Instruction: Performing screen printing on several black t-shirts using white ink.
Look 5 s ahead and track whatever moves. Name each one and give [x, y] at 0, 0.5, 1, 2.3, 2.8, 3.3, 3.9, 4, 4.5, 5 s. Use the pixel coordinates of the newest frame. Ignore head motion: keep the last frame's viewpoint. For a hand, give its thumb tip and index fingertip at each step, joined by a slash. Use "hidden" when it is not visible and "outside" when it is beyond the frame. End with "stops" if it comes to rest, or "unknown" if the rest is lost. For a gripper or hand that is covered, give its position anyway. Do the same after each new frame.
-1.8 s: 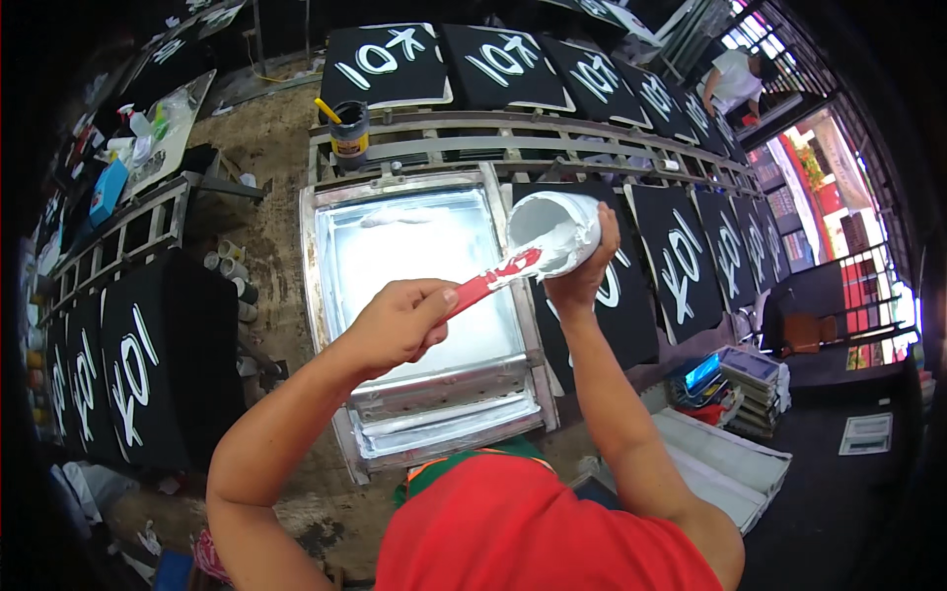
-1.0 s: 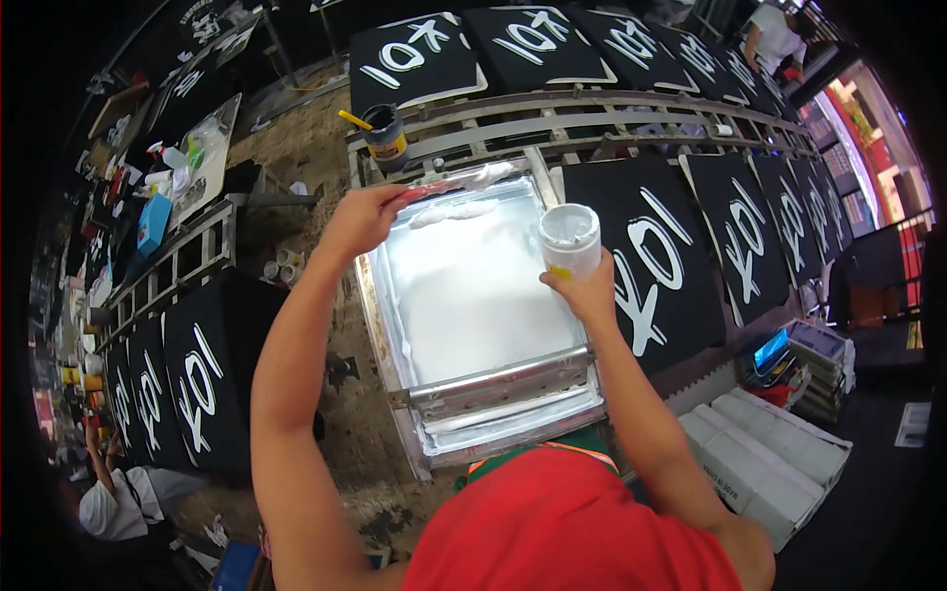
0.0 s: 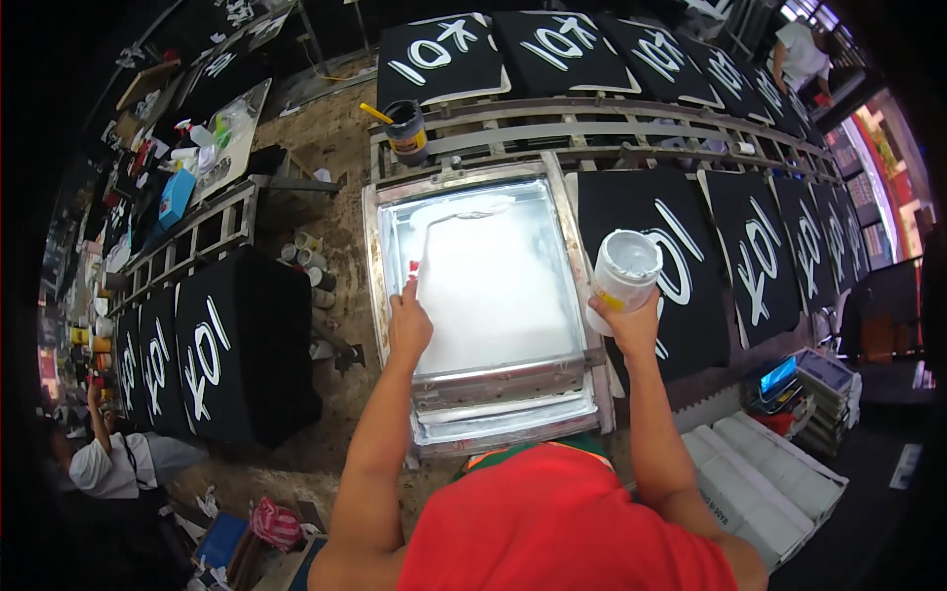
white ink tub: [623, 281] [641, 293] [642, 298] [619, 308] [514, 303] [559, 228] [588, 97] [566, 101] [574, 110] [574, 110]
red-handled ink spatula: [416, 260] [474, 252] [505, 255] [391, 281] [314, 362] [556, 170] [602, 65] [576, 68] [583, 72] [583, 72]
left hand: [417, 303]/[413, 279] [461, 286]/[462, 265] [496, 282]/[493, 263] [394, 309]/[391, 284] [297, 323]/[313, 303] [316, 314]/[311, 281] [393, 520]/[389, 523] [405, 552]/[400, 558] [396, 516]/[394, 517] [336, 411]/[336, 397]
right hand: [591, 298]/[636, 275] [608, 310]/[652, 288] [608, 312]/[648, 289] [587, 320]/[630, 293] [516, 326]/[546, 265] [523, 254]/[555, 209] [564, 110]/[600, 102] [545, 114]/[581, 105] [585, 135]/[609, 131] [636, 324]/[633, 318]

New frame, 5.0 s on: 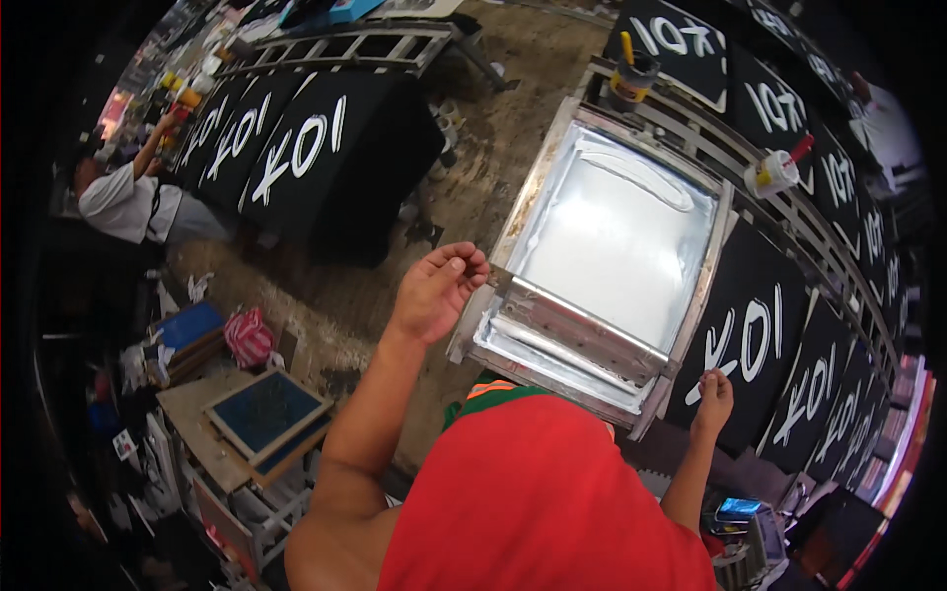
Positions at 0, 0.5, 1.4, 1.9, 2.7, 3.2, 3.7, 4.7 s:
metal squeegee: [577, 334] [582, 329] [645, 171] [579, 341] [609, 278] [628, 224] [589, 316] [571, 349]
left hand: [458, 259]/[467, 246] [521, 303]/[536, 263] [577, 130]/[588, 126] [497, 314]/[517, 297] [530, 245]/[545, 231] [557, 183]/[569, 174] [513, 278]/[526, 269] [530, 319]/[507, 296]
right hand: [711, 373]/[710, 367] [648, 352]/[665, 325] [710, 201]/[707, 191] [644, 383]/[650, 365] [676, 319]/[677, 303] [693, 263]/[692, 247] [656, 356]/[659, 340] [620, 363]/[643, 360]

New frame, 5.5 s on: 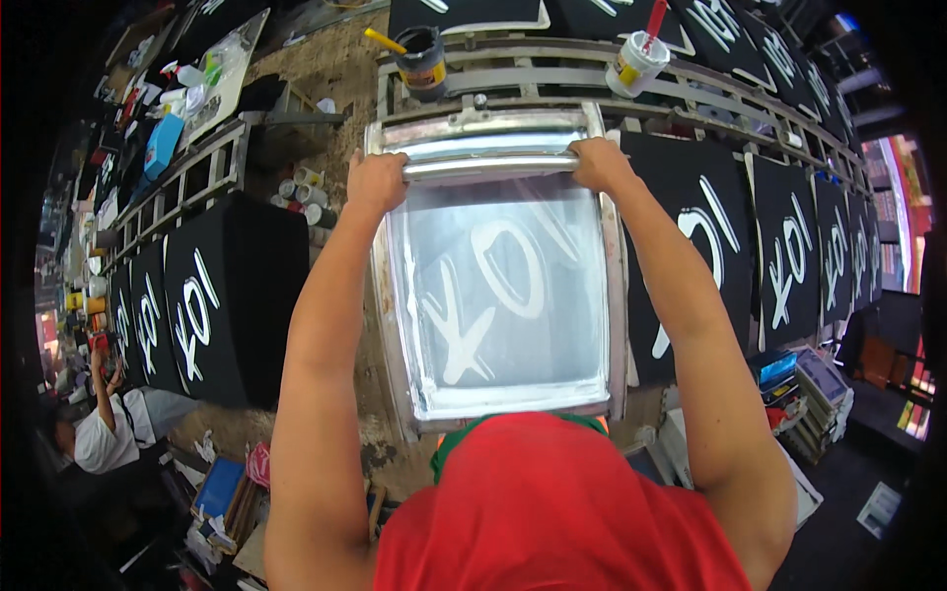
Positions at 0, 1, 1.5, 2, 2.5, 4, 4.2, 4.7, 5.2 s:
metal squeegee: [490, 167] [487, 177] [504, 313] [502, 246] [511, 374] [487, 133] [486, 134] [488, 136] [500, 260]
left hand: [399, 178]/[400, 162] [393, 189]/[401, 175] [405, 326]/[415, 306] [407, 256]/[414, 237] [444, 385]/[422, 363] [398, 152]/[401, 122] [396, 150]/[400, 124] [399, 149]/[404, 127] [402, 269]/[411, 249]
right hand: [581, 167]/[575, 156] [582, 173]/[567, 159] [600, 315]/[592, 294] [595, 243]/[584, 225] [587, 374]/[597, 343] [568, 141]/[567, 113] [570, 143]/[565, 114] [573, 139]/[566, 123] [590, 260]/[586, 242]

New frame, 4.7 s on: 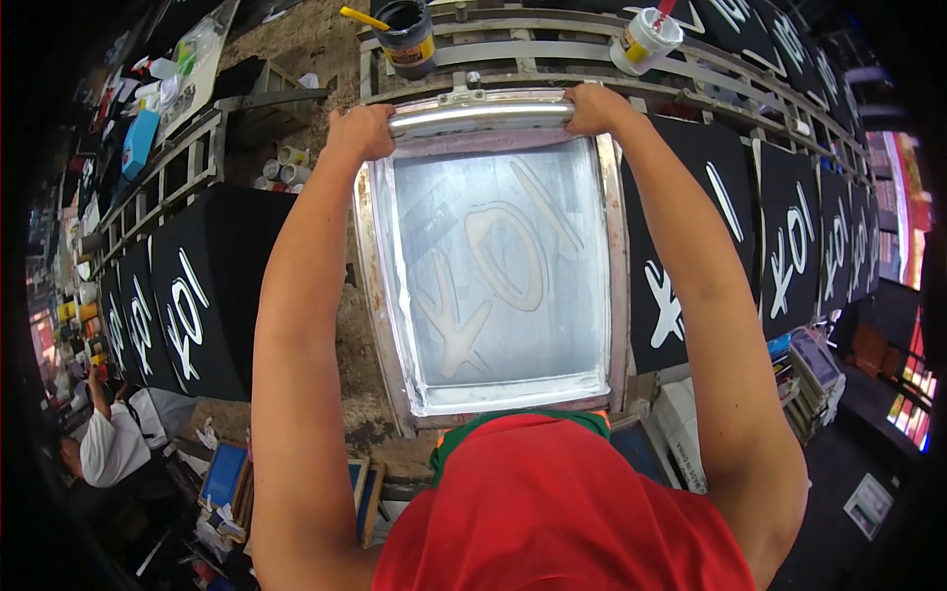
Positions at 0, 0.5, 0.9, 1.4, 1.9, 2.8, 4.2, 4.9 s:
metal squeegee: [481, 118] [496, 252] [514, 401] [447, 257] [650, 256] [682, 244] [685, 356] [692, 310]
screen printing frame: [494, 259] [494, 259] [494, 259] [503, 261] [658, 255] [680, 242] stops
left hand: [384, 135]/[390, 110] [393, 264]/[402, 242] [424, 410]/[430, 394] [424, 348]/[400, 336] [619, 339]/[585, 328] [660, 302]/[619, 294] [621, 378]/[625, 353] [629, 326]/[632, 303]
right hand: [574, 123]/[566, 104] [589, 253]/[586, 233] [601, 391]/[604, 373] [633, 333]/[621, 339] [735, 321]/[718, 331] [746, 299]/[734, 308] [733, 350]/[727, 330] [739, 312]/[734, 293]

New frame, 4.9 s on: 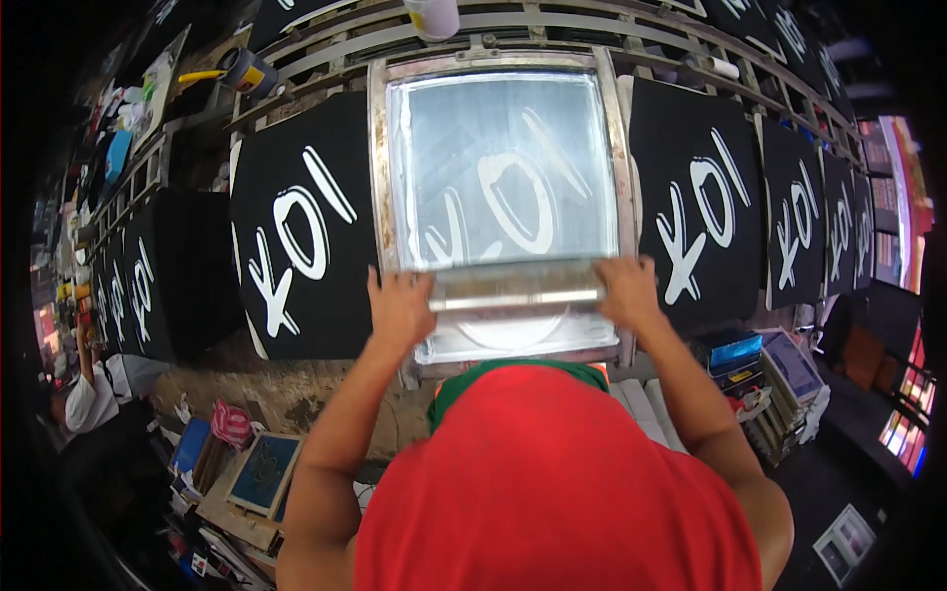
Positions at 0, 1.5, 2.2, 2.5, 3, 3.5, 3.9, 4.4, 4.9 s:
metal squeegee: [516, 285] [492, 91] [516, 342] [503, 170] [513, 254] [495, 112] [509, 232] [513, 317] [512, 304]
left hand: [423, 300]/[428, 275] [406, 107]/[403, 86] [425, 349]/[429, 330] [404, 180]/[412, 163] [419, 266]/[424, 244] [399, 125]/[409, 108] [411, 245]/[419, 228] [452, 330]/[424, 304] [451, 296]/[421, 290]
right hand: [606, 291]/[598, 268] [577, 105]/[575, 79] [605, 338]/[598, 320] [602, 171]/[594, 157] [607, 257]/[598, 234] [587, 114]/[580, 104] [602, 237]/[593, 213] [583, 319]/[596, 292] [564, 297]/[592, 278]

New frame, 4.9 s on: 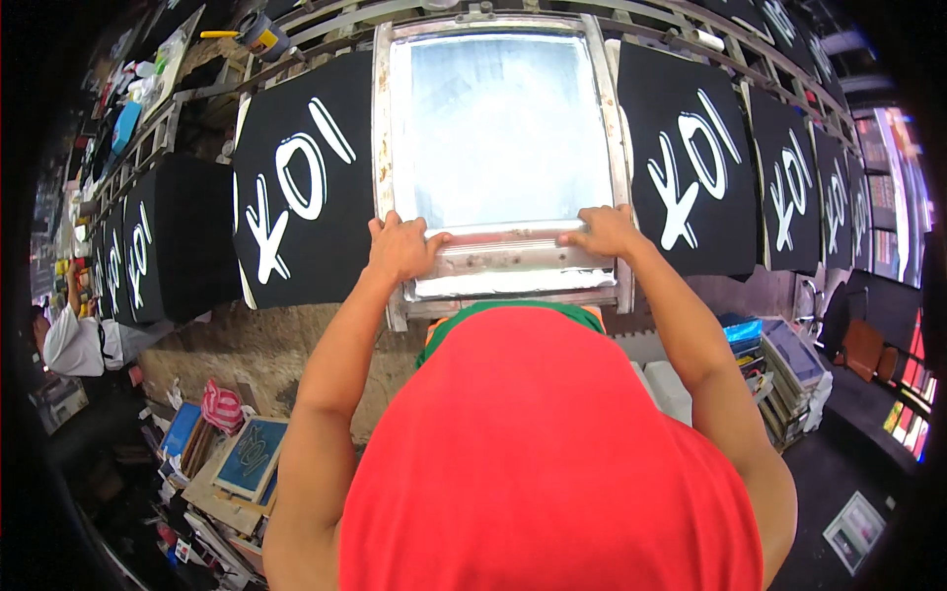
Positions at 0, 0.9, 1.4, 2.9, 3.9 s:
metal squeegee: [506, 247] [492, 35] [492, 39] [490, 186] [654, 145]
screen printing frame: [503, 165] [503, 165] [503, 165] [507, 167] [661, 165]
left hand: [445, 235]/[416, 233] [412, 47]/[411, 25] [409, 47]/[409, 32] [418, 264]/[402, 254] [639, 217]/[607, 216]
right hand: [559, 240]/[588, 227] [564, 48]/[567, 23] [565, 50]/[567, 27] [643, 248]/[655, 249] [756, 247]/[741, 257]

